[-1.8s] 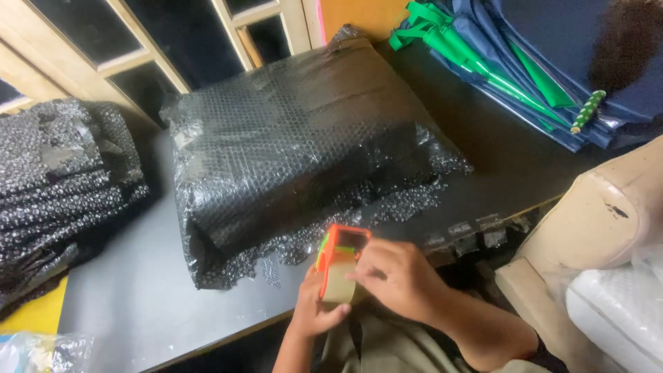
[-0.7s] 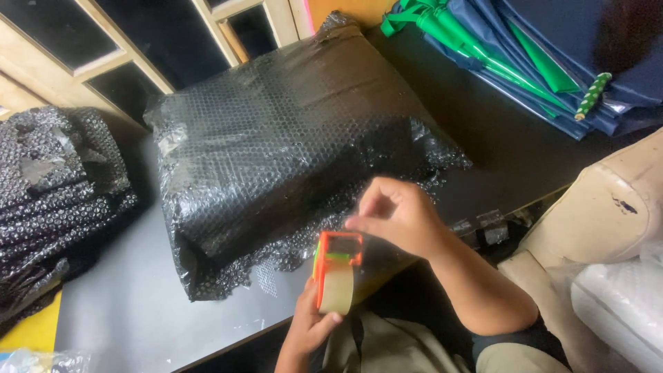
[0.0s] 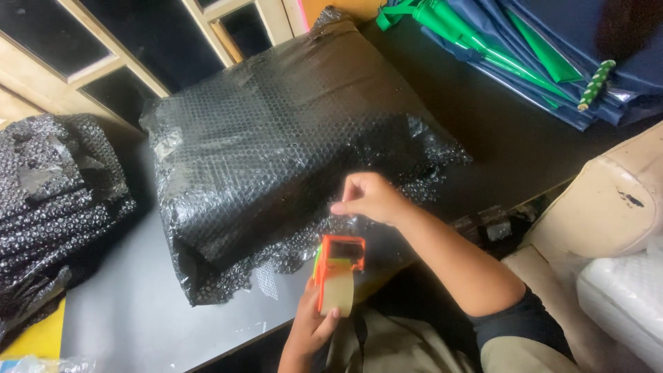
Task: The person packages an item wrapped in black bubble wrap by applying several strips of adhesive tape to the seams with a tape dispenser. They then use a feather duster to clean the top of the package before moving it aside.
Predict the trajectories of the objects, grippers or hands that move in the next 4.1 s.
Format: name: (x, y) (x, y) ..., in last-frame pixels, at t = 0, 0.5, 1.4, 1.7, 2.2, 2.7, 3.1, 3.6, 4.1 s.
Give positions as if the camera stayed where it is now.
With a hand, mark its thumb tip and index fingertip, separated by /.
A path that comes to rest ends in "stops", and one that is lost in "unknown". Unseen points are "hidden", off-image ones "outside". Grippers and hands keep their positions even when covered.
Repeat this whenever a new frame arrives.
clear tape strip: (343, 223) (350, 233) (362, 227) (378, 228) (415, 264) (410, 274) stops
left hand: (338, 307)/(344, 288) (334, 305)/(340, 287) (330, 307)/(333, 304) (327, 312)/(331, 312) (326, 312)/(331, 313) (326, 311)/(326, 275) (339, 316)/(336, 278) (346, 310)/(344, 291) (334, 302)/(342, 289)
right hand: (333, 209)/(350, 205) (341, 229)/(357, 232) (347, 227)/(362, 227) (372, 233)/(381, 231) (403, 267)/(408, 263) (386, 247)/(399, 234) (337, 259)/(338, 243) (349, 266)/(352, 261) (355, 301)/(350, 278)

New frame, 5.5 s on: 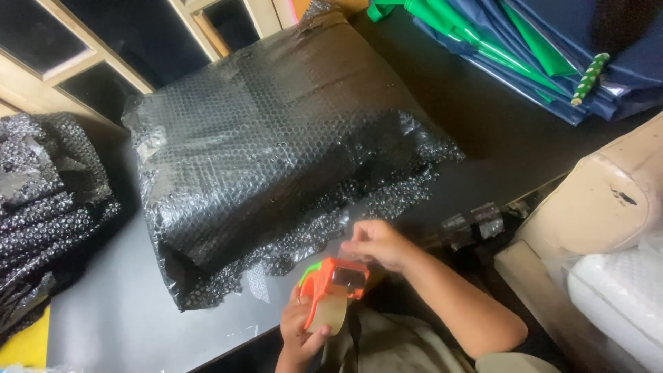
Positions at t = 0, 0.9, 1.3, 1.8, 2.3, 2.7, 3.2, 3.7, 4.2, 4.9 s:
orange tape dispenser: (331, 293) (289, 319) (299, 317) (314, 302) (319, 297) (320, 295) (326, 314) (323, 340) (161, 367) (133, 314)
clear tape strip: (348, 256) (365, 303) (373, 290) hidden hidden hidden hidden hidden hidden (368, 274)
clear tape strip: hidden hidden hidden hidden hidden hidden (365, 310) (346, 279) (341, 316) (339, 298)
left hand: (327, 324)/(323, 325) (284, 348)/(290, 350) (291, 348)/(292, 353) (322, 339)/(313, 297) (330, 328)/(327, 317) (337, 329)/(332, 323) (336, 359)/(332, 339) outside outside/(165, 315) (167, 317)/(122, 315)
right hand: (344, 248)/(359, 246) (358, 305)/(365, 294) (357, 280)/(365, 274) (337, 283)/(342, 259) (338, 287)/(338, 285) (340, 314)/(359, 307) (371, 318)/(386, 320) (338, 265)/(355, 262) (338, 303)/(344, 299) (322, 249)/(320, 236)

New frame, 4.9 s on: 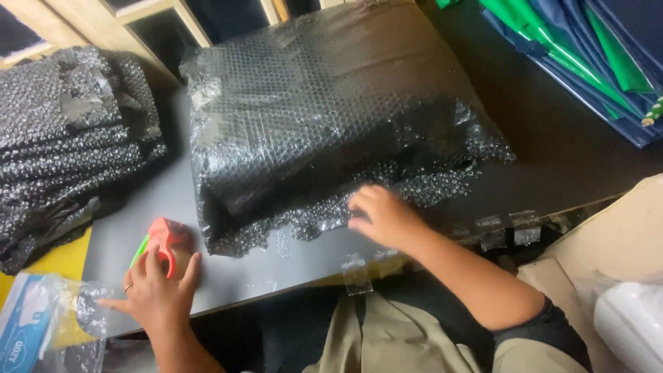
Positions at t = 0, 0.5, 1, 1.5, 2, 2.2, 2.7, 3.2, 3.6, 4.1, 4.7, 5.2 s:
black bubble-wrapped package: (334, 122) (338, 117) (337, 112) (337, 107) (339, 102) (338, 104) (335, 116) (336, 117) (329, 113) (326, 106) (324, 101) (333, 94)
clear tape strip: (525, 228) (525, 228) (525, 228) (525, 228) (525, 228) (525, 228) (525, 228) (529, 226) (393, 173) (329, 132) (321, 129) (336, 131)
left hand: (195, 258)/(156, 248) (336, 194)/(334, 175) (341, 195)/(324, 168) (327, 169)/(322, 164) (317, 144)/(310, 139) (316, 142)/(310, 136) (315, 139)/(308, 143) (320, 146)/(308, 147) (317, 145)/(309, 145) (317, 142)/(309, 141) (318, 143)/(311, 143) (208, 192)/(184, 179)
right hand: (351, 223)/(350, 211) (349, 206)/(342, 177) (335, 158)/(342, 163) (331, 134)/(331, 138) (338, 150)/(337, 139) (347, 156)/(340, 139) (562, 196)/(567, 189) (532, 227)/(537, 225) (397, 185)/(403, 174) (336, 137)/(345, 130) (326, 136)/(321, 131) (293, 164)/(286, 158)

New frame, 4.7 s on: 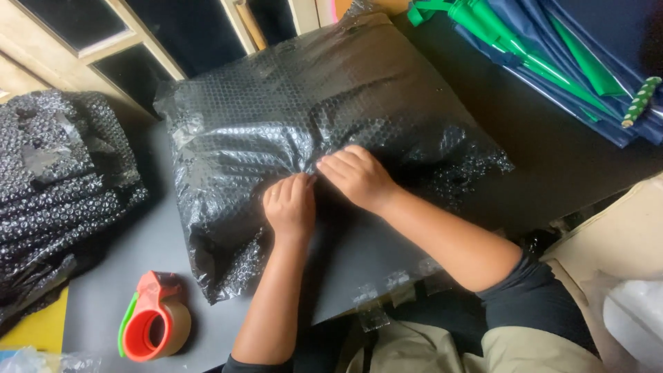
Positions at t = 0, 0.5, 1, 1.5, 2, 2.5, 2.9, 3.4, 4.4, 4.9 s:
black bubble-wrapped package: (321, 140) (333, 135) (334, 129) (333, 127) (332, 127) (331, 128) (329, 130) (321, 139) (331, 133) (325, 134)
clear tape strip: (497, 246) (497, 246) (497, 246) (497, 246) (497, 246) (497, 246) (497, 246) (497, 246) (301, 273) (239, 217)
left hand: (314, 177)/(306, 178) (202, 243)/(174, 233) (223, 262)/(213, 261) (249, 265)/(243, 233) (236, 240)/(235, 229) (222, 225)/(223, 223) (218, 222)/(219, 232) (213, 226)/(216, 228) (223, 225)/(220, 222) (218, 220)/(218, 221)
right hand: (323, 171)/(317, 166) (292, 204)/(284, 199) (241, 234)/(243, 234) (248, 247)/(262, 253) (232, 219)/(235, 214) (239, 217)/(236, 219) (251, 268)/(236, 240) (540, 226)/(543, 223) (311, 280)/(314, 273) (244, 221)/(242, 214)

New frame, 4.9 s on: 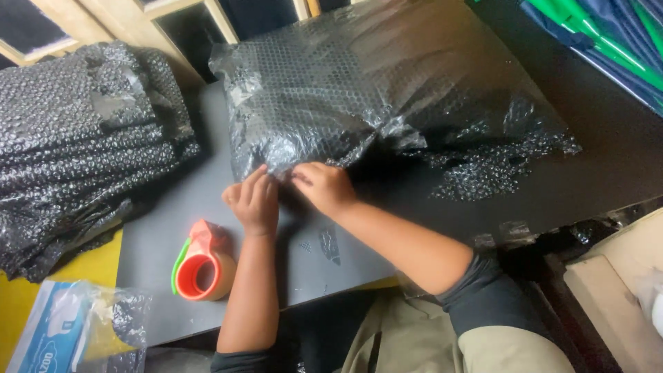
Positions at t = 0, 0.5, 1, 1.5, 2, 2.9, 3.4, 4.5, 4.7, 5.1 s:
black bubble-wrapped package: (383, 98) (381, 99) (385, 95) (386, 92) (386, 93) (368, 99) (369, 98) (369, 94) (379, 90) (372, 93)
left hand: (270, 175)/(269, 177) (266, 175)/(269, 177) (275, 179)/(265, 178) (277, 179)/(270, 169) (282, 180)/(270, 170) (289, 179)/(284, 166) (477, 202)/(475, 165) (453, 158)/(456, 151) (466, 141)/(462, 133) (450, 169)/(457, 161)
right hand: (293, 179)/(293, 172) (280, 198)/(285, 198) (281, 174)/(273, 168) (316, 189)/(307, 183) (343, 166)/(337, 164) (513, 144)/(537, 133) (502, 161)/(525, 156) (482, 150)/(475, 148) (481, 133)/(477, 135) (478, 130)/(481, 133)

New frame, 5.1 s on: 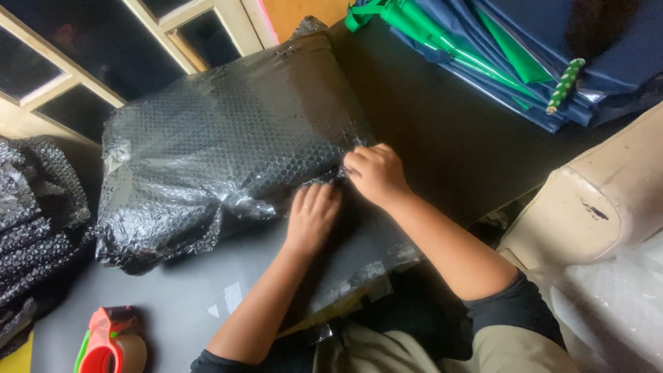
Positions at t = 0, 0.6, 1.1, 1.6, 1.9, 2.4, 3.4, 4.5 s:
black bubble-wrapped package: (238, 152) (237, 152) (234, 158) (230, 158) (229, 160) (228, 162) (226, 157) (231, 157)
clear tape strip: (405, 255) (405, 255) (405, 255) (405, 255) (403, 257) (411, 320) (340, 172) (347, 166)
left hand: (336, 205)/(340, 197) (325, 187)/(334, 175) (325, 187)/(334, 176) (326, 187)/(335, 176) (327, 187)/(335, 177) (339, 188)/(336, 172) (332, 191)/(330, 178) (333, 189)/(336, 176)
right hand: (351, 165)/(352, 169) (367, 174)/(362, 159) (417, 264)/(422, 258) (418, 250)/(416, 238) (409, 251)/(408, 248) (423, 324)/(429, 328) (344, 168)/(351, 165) (345, 170)/(354, 148)

